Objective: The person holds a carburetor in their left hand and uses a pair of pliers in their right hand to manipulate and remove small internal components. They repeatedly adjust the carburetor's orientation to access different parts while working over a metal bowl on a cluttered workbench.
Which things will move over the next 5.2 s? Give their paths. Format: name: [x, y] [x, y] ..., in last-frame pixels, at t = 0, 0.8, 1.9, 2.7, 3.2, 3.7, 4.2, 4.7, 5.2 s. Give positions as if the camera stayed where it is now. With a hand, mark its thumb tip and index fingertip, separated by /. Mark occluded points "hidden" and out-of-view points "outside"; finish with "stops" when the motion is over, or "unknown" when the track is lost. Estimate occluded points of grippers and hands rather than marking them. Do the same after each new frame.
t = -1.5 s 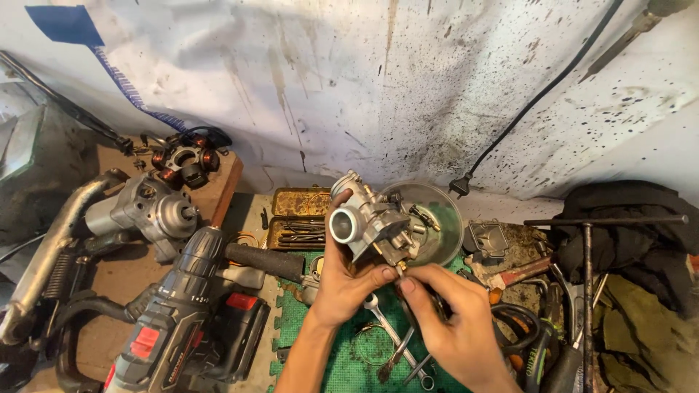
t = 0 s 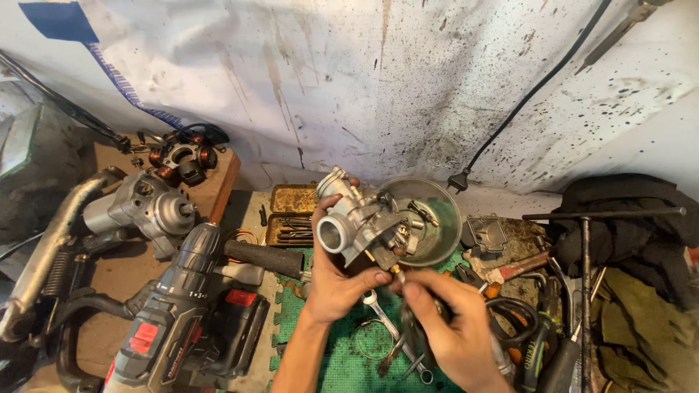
dark folding multitool pliers: [416, 327] [434, 341] [432, 343] [440, 309] [432, 344] [426, 336] [407, 281] [403, 274] [423, 347]
left hand: [386, 278]/[339, 195] [397, 283]/[349, 198] [395, 286]/[354, 200] [393, 283]/[361, 197] [397, 284]/[354, 199] [393, 288]/[351, 201] [396, 279]/[362, 192] [398, 274]/[362, 196] [391, 287]/[347, 204]
right hand: [408, 287]/[397, 285] [419, 280]/[411, 311] [414, 287]/[398, 310] [406, 295]/[408, 283] [411, 287]/[396, 306] [410, 296]/[398, 306] [401, 291]/[411, 273] [403, 286]/[410, 266] [421, 282]/[399, 305]

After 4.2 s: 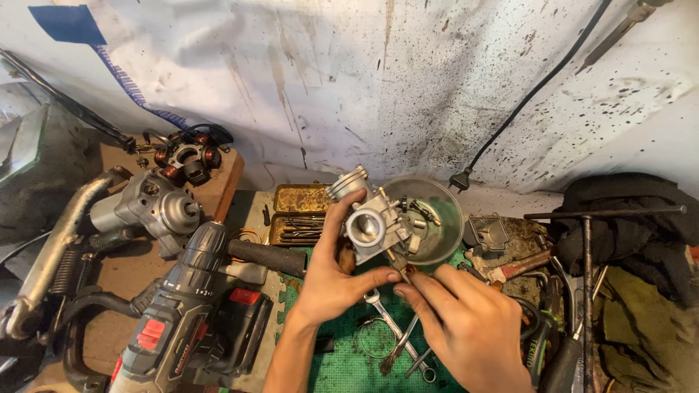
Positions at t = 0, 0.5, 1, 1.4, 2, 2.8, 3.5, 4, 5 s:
silver carburetor: [370, 218] [366, 220] [358, 224] [355, 216] [366, 223] [369, 224] [363, 224] [359, 229] [380, 220]
dark folding multitool pliers: [408, 281] [405, 274] [424, 346] [423, 316] [403, 279] [441, 301] [443, 298] [430, 349] [454, 302]
left hand: [397, 279]/[363, 192] [399, 274]/[363, 196] [392, 287]/[349, 204] [385, 273]/[337, 185] [391, 282]/[357, 200] [398, 283]/[356, 202] [393, 286]/[351, 201] [392, 292]/[337, 207] [396, 276]/[363, 190]
right hand: [402, 291]/[412, 273] [404, 285]/[412, 266] [422, 282]/[400, 304] [400, 289]/[396, 285] [400, 294]/[408, 270] [409, 290]/[415, 275] [404, 300]/[438, 295] [420, 301]/[394, 290] [423, 290]/[424, 277]

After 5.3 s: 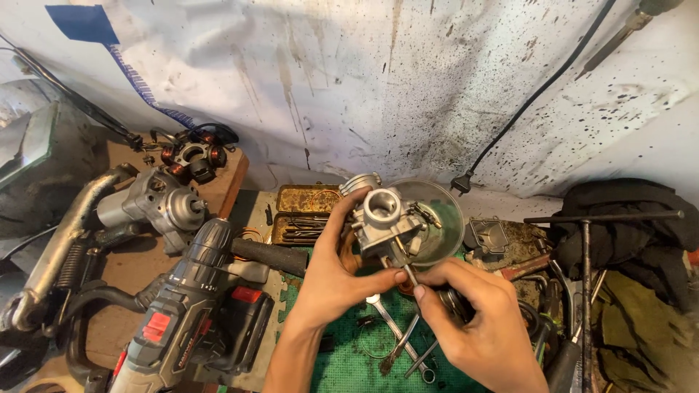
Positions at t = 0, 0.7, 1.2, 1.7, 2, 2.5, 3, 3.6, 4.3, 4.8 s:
silver carburetor: [384, 221] [364, 218] [348, 213] [368, 217] [373, 222] [374, 222] [376, 222] [348, 213] [372, 222] [362, 230]
dark folding multitool pliers: [452, 303] [429, 333] [425, 343] [438, 305] [430, 309] [434, 311] [448, 303] [430, 347] [440, 303] [435, 351]
left hand: [401, 278]/[370, 189] [397, 280]/[344, 197] [383, 274]/[325, 195] [394, 280]/[352, 192] [395, 282]/[361, 196] [399, 282]/[361, 195] [400, 288]/[363, 195] [385, 272]/[324, 196] [395, 283]/[360, 197] [404, 291]/[336, 213]
right hand: [422, 293]/[419, 279] [425, 280]/[419, 289] [418, 296]/[411, 303] [408, 293]/[415, 286] [409, 294]/[418, 287] [412, 296]/[421, 289] [416, 297]/[424, 292] [424, 290]/[404, 297] [408, 293]/[417, 283] [428, 290]/[413, 307]

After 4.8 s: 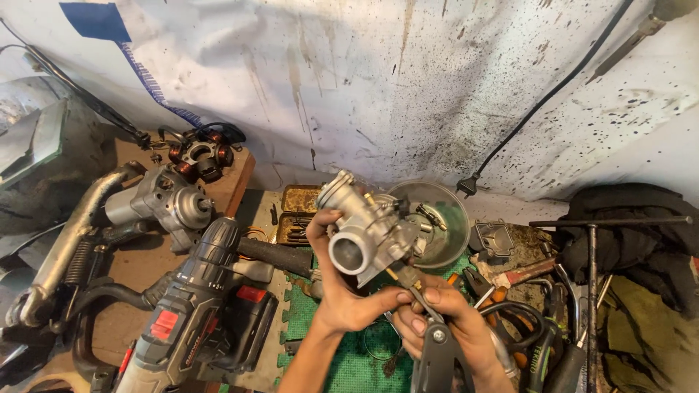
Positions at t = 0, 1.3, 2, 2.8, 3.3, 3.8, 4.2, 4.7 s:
silver carburetor: [366, 230] [374, 232] [363, 232] [378, 235] [379, 239] [380, 239] [382, 233] [384, 234]
dark folding multitool pliers: [439, 351] [439, 354] [429, 351] [451, 323] [454, 326] [454, 322] [461, 316] [453, 317]
left hand: [408, 291]/[340, 213] [410, 300]/[350, 210] [401, 298]/[336, 212] [401, 299]/[362, 209] [406, 306]/[361, 213] [407, 302]/[364, 212] [409, 302]/[366, 207] [406, 296]/[370, 208]
right hand: [431, 291]/[417, 307] [434, 298]/[429, 304] [429, 310]/[428, 314] [419, 307]/[433, 304] [422, 310]/[439, 308] [422, 307]/[436, 302] [428, 309]/[439, 307] [424, 299]/[433, 289]

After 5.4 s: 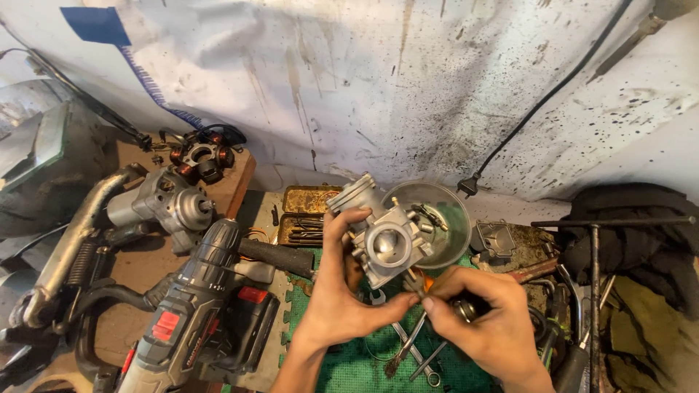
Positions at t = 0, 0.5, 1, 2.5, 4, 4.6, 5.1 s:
dark folding multitool pliers: [464, 310] [466, 310] [457, 310] [458, 303] [456, 297] [453, 289] [429, 326]
left hand: [411, 300]/[368, 210] [409, 296]/[366, 206] [404, 289]/[378, 201] [407, 280]/[368, 198] [404, 282]/[371, 198] [400, 278]/[362, 195] [398, 276]/[350, 207]
right hand: [429, 306]/[437, 302] [430, 303]/[440, 301] [423, 289]/[426, 284] [425, 288]/[429, 268] [420, 287]/[423, 272] [414, 281]/[421, 272] [419, 277]/[436, 289]

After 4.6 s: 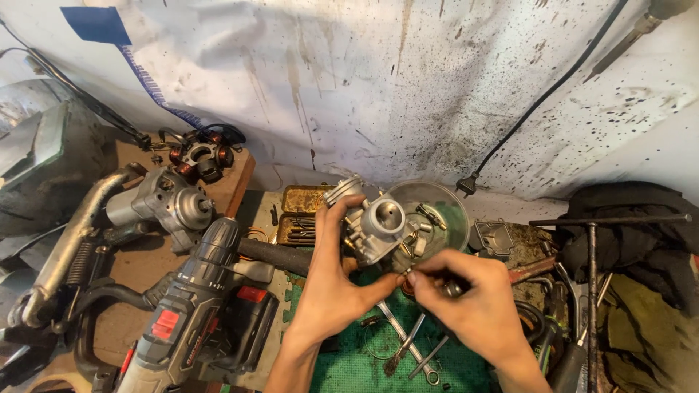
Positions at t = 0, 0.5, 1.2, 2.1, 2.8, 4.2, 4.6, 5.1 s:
silver carburetor: [377, 224] [368, 226] [356, 224] [375, 222] [377, 220] [371, 224] [374, 228] [374, 230]
dark folding multitool pliers: [452, 287] [428, 324] [421, 335] [455, 307] hidden [457, 308] [454, 308] [451, 308]
left hand: [400, 276]/[362, 194] [398, 275]/[350, 205] [391, 279]/[332, 206] [395, 273]/[357, 186] [399, 279]/[361, 205] [402, 293]/[347, 222] [400, 287]/[354, 226] [403, 294]/[357, 226]
right hand: [414, 280]/[420, 271] [418, 276]/[436, 288] [434, 289]/[412, 278] [422, 275]/[420, 269] [413, 282]/[418, 268] [424, 291]/[428, 283] [421, 287]/[428, 273] [424, 282]/[428, 271]

